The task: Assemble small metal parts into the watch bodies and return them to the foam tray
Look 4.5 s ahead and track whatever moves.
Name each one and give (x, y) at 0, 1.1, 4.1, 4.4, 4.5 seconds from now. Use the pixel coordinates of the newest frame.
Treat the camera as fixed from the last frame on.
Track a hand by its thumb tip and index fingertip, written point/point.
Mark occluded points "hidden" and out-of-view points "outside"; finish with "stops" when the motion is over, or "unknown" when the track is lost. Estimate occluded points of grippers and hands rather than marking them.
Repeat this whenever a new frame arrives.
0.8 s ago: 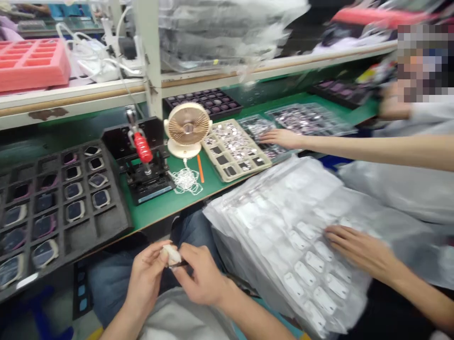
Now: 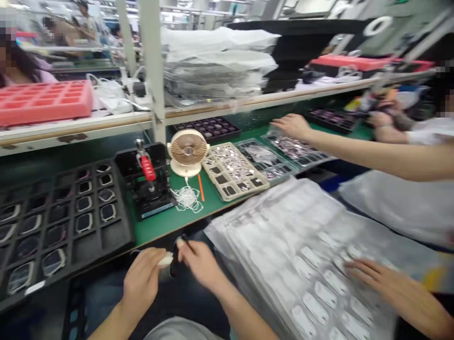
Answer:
cream smartwatch body: (165, 260) (160, 241) hidden hidden hidden
black tweezers: hidden hidden (134, 192) (174, 201) (179, 221)
red-handled press lever: (148, 168) (148, 168) (136, 164) (143, 167) (143, 167)
left hand: (157, 260)/(169, 253) (160, 247)/(164, 236) (164, 239)/(164, 241) (130, 262)/(137, 249) (74, 281)/(80, 268)

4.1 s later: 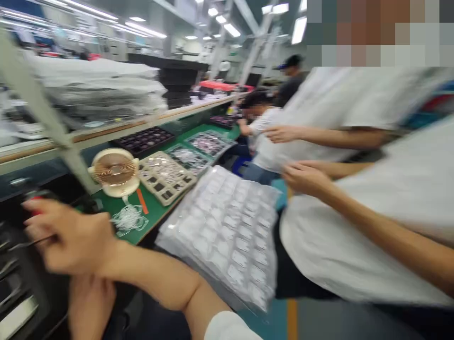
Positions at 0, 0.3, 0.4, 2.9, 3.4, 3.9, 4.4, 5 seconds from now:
cream smartwatch body: outside outside outside hidden hidden outside outside (115, 325)
black tweezers: (32, 242) (96, 230) (109, 248) (167, 253) (171, 248) (156, 291) (181, 324) (146, 299)
red-handled press lever: (34, 205) (51, 205) stops
left hand: (111, 274)/(112, 276) (58, 332)/(65, 309) outside unknown
right hand: (52, 225)/(38, 219) (93, 225)/(84, 238) (106, 233)/(94, 250) (156, 245)/(152, 270) (158, 244)/(156, 265) (146, 300)/(143, 324) (184, 291)/(159, 330) (123, 314)/(121, 304)

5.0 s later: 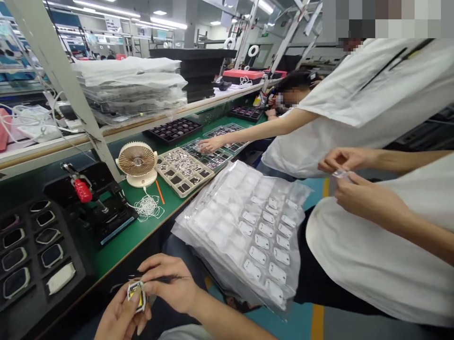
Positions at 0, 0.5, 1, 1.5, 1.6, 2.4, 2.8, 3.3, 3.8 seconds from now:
cream smartwatch body: (136, 295) (125, 271) (125, 273) (126, 271) (126, 269) (123, 277) (107, 308) outside outside
black tweezers: (162, 278) (157, 273) (158, 278) (161, 263) (162, 245) (167, 212) (170, 231) hidden hidden
left hand: (140, 288)/(145, 282) (133, 263)/(136, 258) (132, 266)/(137, 258) (126, 264)/(132, 257) (126, 264)/(131, 256) (121, 272)/(130, 263) unknown
right hand: (142, 287)/(140, 279) (141, 278)/(131, 270) (141, 283)/(130, 276) (145, 263)/(140, 260) (149, 242)/(145, 239) (153, 207)/(153, 206) (153, 227)/(153, 227) (125, 275)/(123, 283) (100, 336)/(109, 339)

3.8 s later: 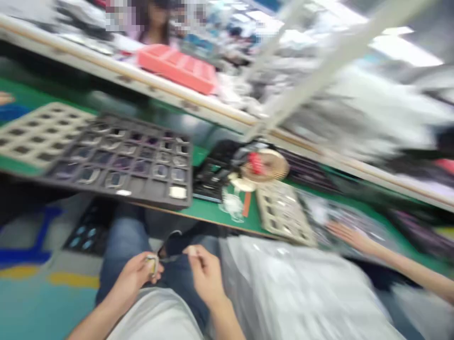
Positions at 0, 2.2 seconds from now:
right hand: (195, 253)/(188, 257) (310, 231)/(304, 234)

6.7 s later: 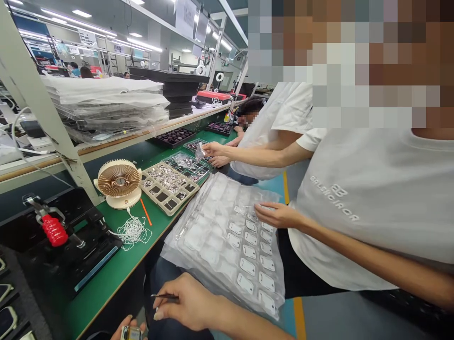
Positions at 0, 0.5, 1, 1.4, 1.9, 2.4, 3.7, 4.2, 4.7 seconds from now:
cream smartwatch body: hidden hidden (134, 314) (131, 296) (133, 303) (142, 323) (164, 325) (140, 329) (127, 330)
black tweezers: (166, 297) (162, 299) (161, 301) (155, 297) (158, 291) (167, 314) (184, 288) (172, 284) outside
right hand: (155, 321)/(152, 308) (152, 322)/(150, 313) (145, 306)/(146, 305) (145, 303)/(140, 303) (137, 316)/(138, 295) (159, 325)/(158, 299) (167, 303)/(169, 307) (153, 312)/(154, 306) (141, 339)/(127, 338)

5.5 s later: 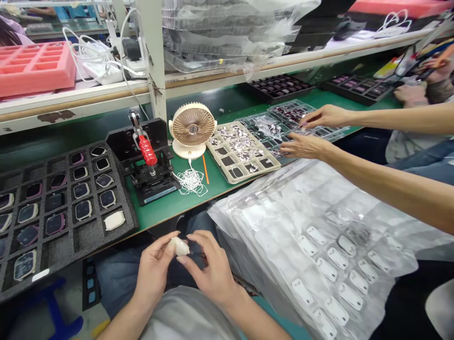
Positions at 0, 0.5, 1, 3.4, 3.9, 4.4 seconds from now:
cream smartwatch body: hidden hidden hidden (177, 195) (88, 234) (93, 230)
cream smartwatch body: (179, 246) (176, 231) (167, 205) hidden hidden hidden
black tweezers: (203, 257) (191, 235) (189, 176) (186, 204) (164, 147) (125, 49)
red-handled press lever: (148, 150) (148, 150) (148, 150) (148, 150) (148, 150) (122, 88)
left hand: (174, 243)/(176, 232) (173, 234)/(172, 222) (163, 209)/(168, 201) (163, 188)/(162, 176) (160, 188)/(157, 176) (161, 189)/(158, 176)
right hand: (185, 255)/(184, 242) (180, 233)/(185, 243) (170, 177)/(168, 169) (178, 202)/(176, 191) (79, 245)/(71, 245) (107, 48)/(123, 74)

